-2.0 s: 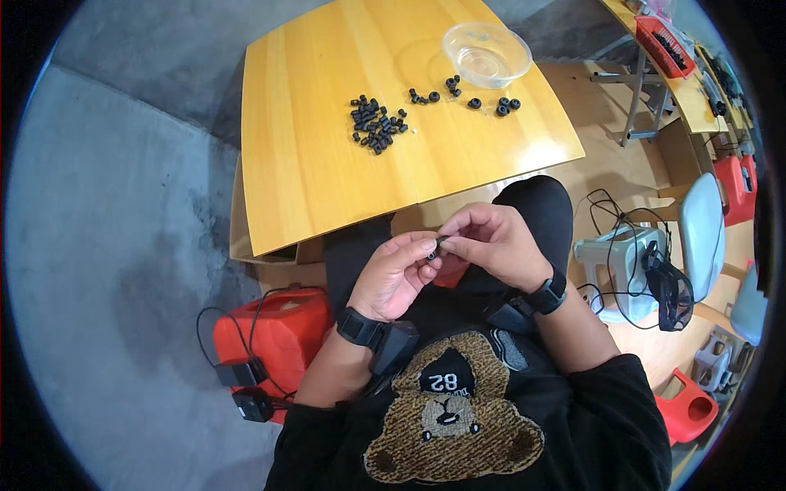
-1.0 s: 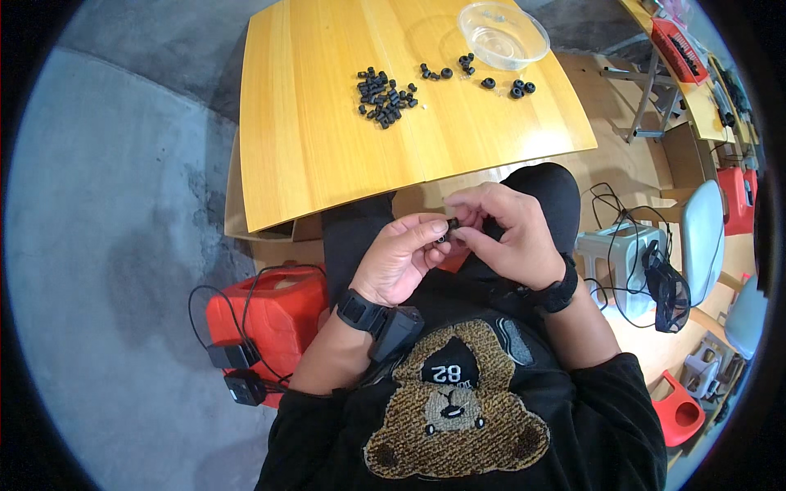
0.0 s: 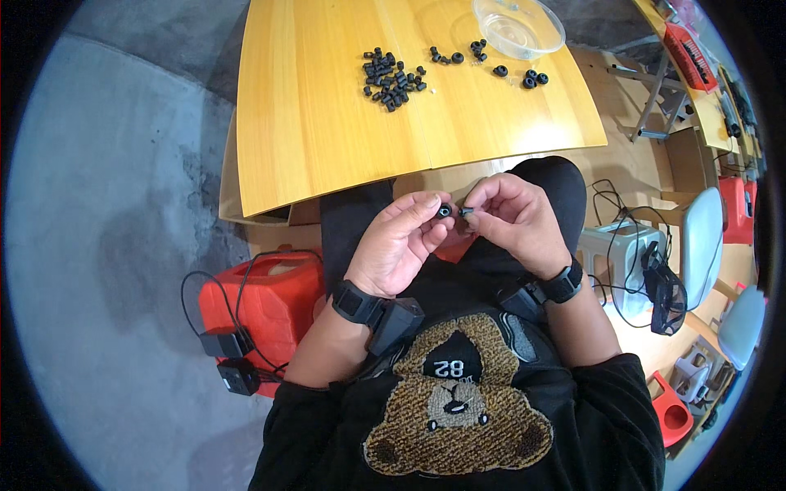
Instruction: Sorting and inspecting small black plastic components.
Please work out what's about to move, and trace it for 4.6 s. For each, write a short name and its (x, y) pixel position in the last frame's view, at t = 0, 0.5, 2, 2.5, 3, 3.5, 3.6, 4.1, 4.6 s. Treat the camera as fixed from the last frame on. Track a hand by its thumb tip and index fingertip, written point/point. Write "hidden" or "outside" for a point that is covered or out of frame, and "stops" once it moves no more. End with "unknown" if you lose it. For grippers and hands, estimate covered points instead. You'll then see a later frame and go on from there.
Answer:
black round plastic cap: (443, 211) (451, 215) (450, 218) (449, 210) (451, 216) (449, 234) (449, 234) (454, 221) (448, 207)
left hand: (428, 199)/(441, 197) (438, 206)/(449, 196) (440, 204)/(446, 203) (435, 207)/(447, 191) (438, 207)/(447, 198) (445, 217)/(448, 212) (445, 216)/(446, 212) (443, 211)/(447, 204) (432, 199)/(446, 190)

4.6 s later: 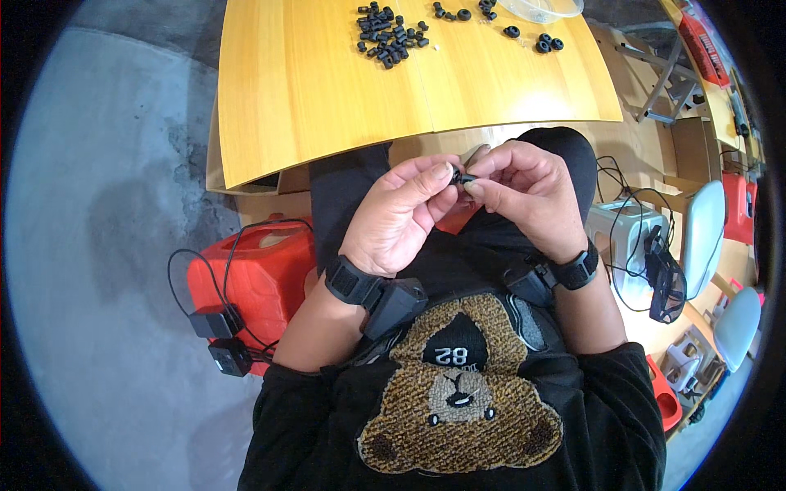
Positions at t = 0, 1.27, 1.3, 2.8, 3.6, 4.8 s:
black round plastic cap: (453, 176) (442, 184) (442, 184) (452, 166) (454, 187) (448, 203)
small black plastic insert: (468, 179) (461, 200) (461, 200) (466, 172) hidden hidden
left hand: (435, 167)/(451, 157) (451, 192)/(454, 171) (451, 194)/(453, 172) (436, 165)/(444, 147) (445, 180)/(424, 147) (441, 201)/(431, 158)
right hand: (477, 183)/(476, 176) (469, 205)/(476, 188) (468, 205)/(475, 187) (471, 177)/(469, 169) (464, 210)/(445, 167) (449, 235)/(433, 198)

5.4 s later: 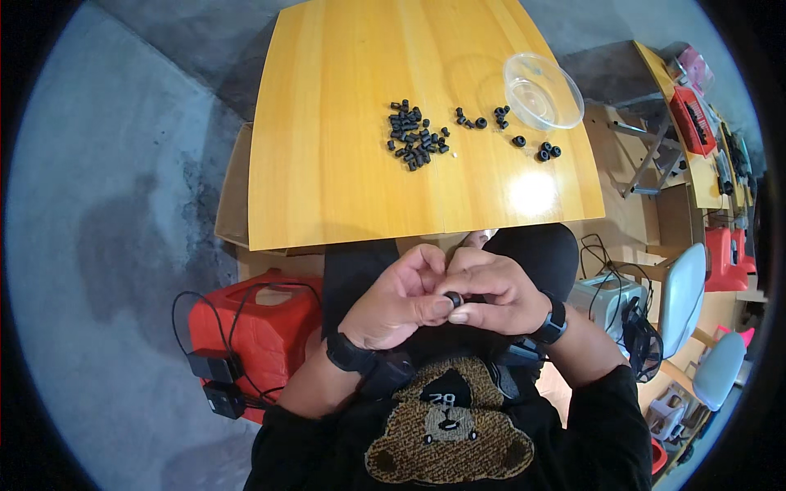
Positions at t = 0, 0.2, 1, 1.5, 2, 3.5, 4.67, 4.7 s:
black round plastic cap: (453, 300) (450, 298) (452, 311) (437, 304) (437, 285) (416, 265) (448, 297) (447, 295)
left hand: (444, 312)/(442, 270) (442, 302)/(436, 267) (443, 311)/(446, 271) (427, 300)/(424, 264) (427, 284)/(430, 256) (407, 263)/(430, 238) (437, 305)/(451, 291) (432, 302)/(450, 287)
right hand: (457, 326)/(442, 299) (453, 320)/(441, 290) (458, 334)/(440, 305) (438, 328)/(428, 294) (439, 300)/(422, 267) (431, 279)/(424, 256) (417, 311)/(405, 281) (413, 311)/(401, 276)

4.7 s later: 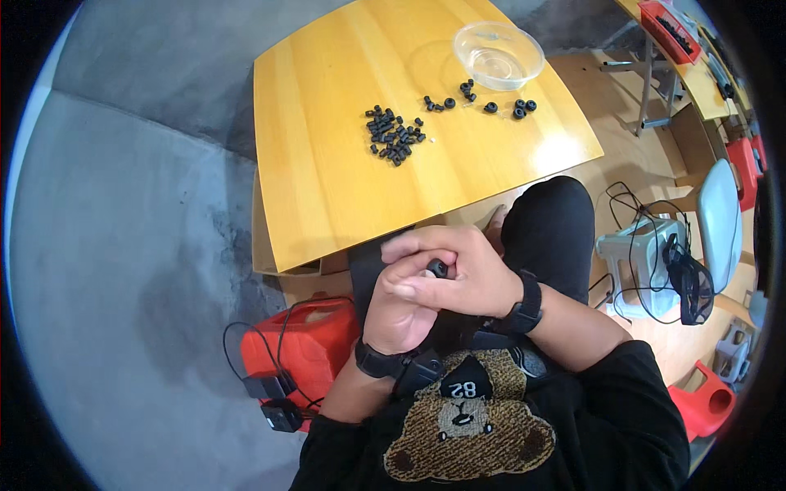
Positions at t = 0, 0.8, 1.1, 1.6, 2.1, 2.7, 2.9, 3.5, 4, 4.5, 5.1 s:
black round plastic cap: (450, 103) (450, 103) (450, 103) (450, 103) (450, 103) (445, 116) (407, 202) (383, 207) (387, 208) (406, 219) (424, 242)
tiny silver metal piece: hidden hidden hidden hidden hidden hidden hidden hidden hidden (444, 214) (443, 239)
left hand: (422, 276)/(441, 261) (249, 264)/(266, 263) (249, 274)/(249, 272) (353, 204)/(350, 197) (354, 208)/(352, 200) (356, 210)/(356, 202) (382, 213)/(383, 202) (374, 207)/(376, 198) (378, 210)/(381, 199) (397, 221)/(404, 205) (417, 248)/(420, 222)
right hand: (408, 289)/(395, 260) (479, 246)/(475, 232) (469, 258)/(465, 248) (503, 202)/(505, 197) (483, 125)/(484, 119) (451, 120)/(453, 114) (419, 210)/(411, 197) (483, 124)/(480, 124) (478, 115)/(477, 118) (452, 215)/(453, 215) (458, 237)/(445, 228)

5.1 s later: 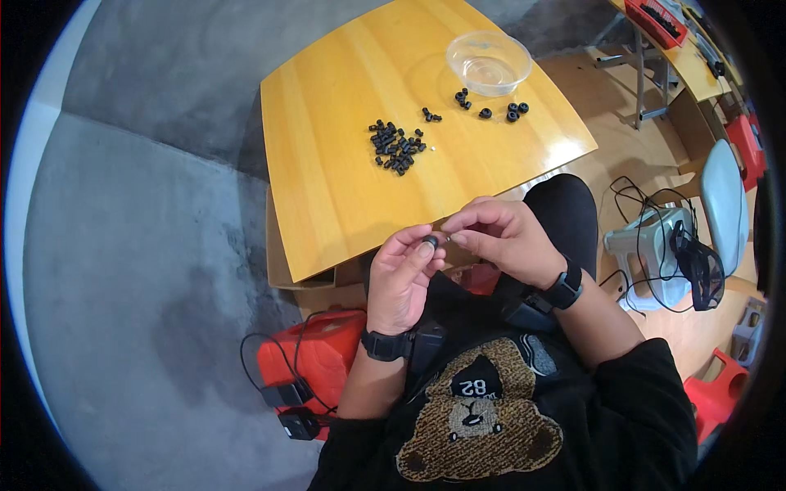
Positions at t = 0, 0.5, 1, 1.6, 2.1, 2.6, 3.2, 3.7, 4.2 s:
black round plastic cap: (430, 242) (427, 246) (422, 245) (428, 244) (437, 248) (446, 253) (411, 246) (406, 248) (437, 257)
small black plastic insert: (436, 118) (436, 118) (436, 118) (436, 118) (436, 118) (436, 118) (436, 118) (451, 126) (463, 211)
tiny silver metal piece: (447, 237) (450, 239) (450, 241) (450, 244) hidden hidden (412, 246) (407, 248) (439, 257)
left hand: (424, 248)/(426, 224) (421, 252)/(420, 231) (409, 246)/(413, 230) (414, 242)/(421, 233) (437, 254)/(445, 249) (438, 251)/(439, 251) (399, 242)/(403, 239) (393, 242)/(399, 239) (424, 249)/(436, 243)
right hand: (461, 234)/(448, 227) (463, 238)/(455, 233) (462, 241)/(456, 234) (461, 243)/(457, 237) (462, 251)/(466, 244) (445, 266)/(448, 249) (447, 118)/(450, 116) (457, 127)/(459, 122) (468, 219)/(461, 207)

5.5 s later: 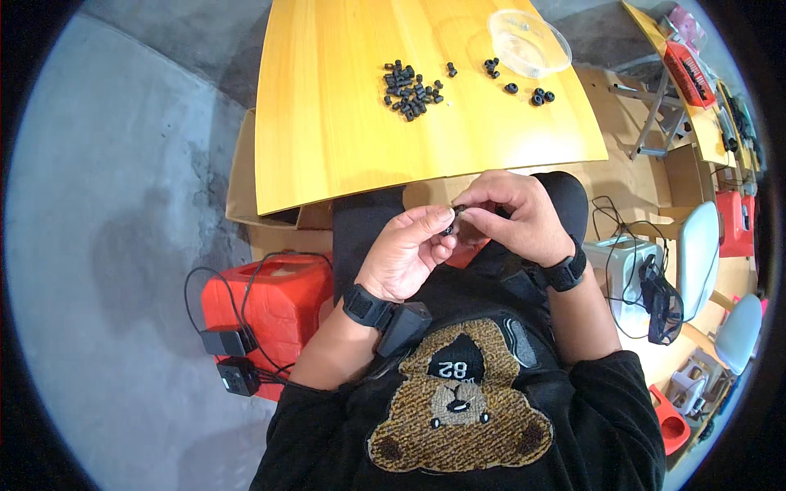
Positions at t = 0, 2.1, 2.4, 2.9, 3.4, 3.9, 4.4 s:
left hand: (440, 211)/(449, 213) (439, 212)/(448, 209) (439, 212)/(446, 210) (428, 201)/(439, 201) (432, 206)/(445, 198) (434, 208)/(445, 198) (443, 220)/(440, 208)
right hand: (472, 215)/(463, 205) (466, 221)/(463, 208) (461, 220)/(460, 211) (467, 218)/(461, 209) (466, 219)/(462, 213) (464, 223)/(465, 215) (462, 228)/(463, 214)

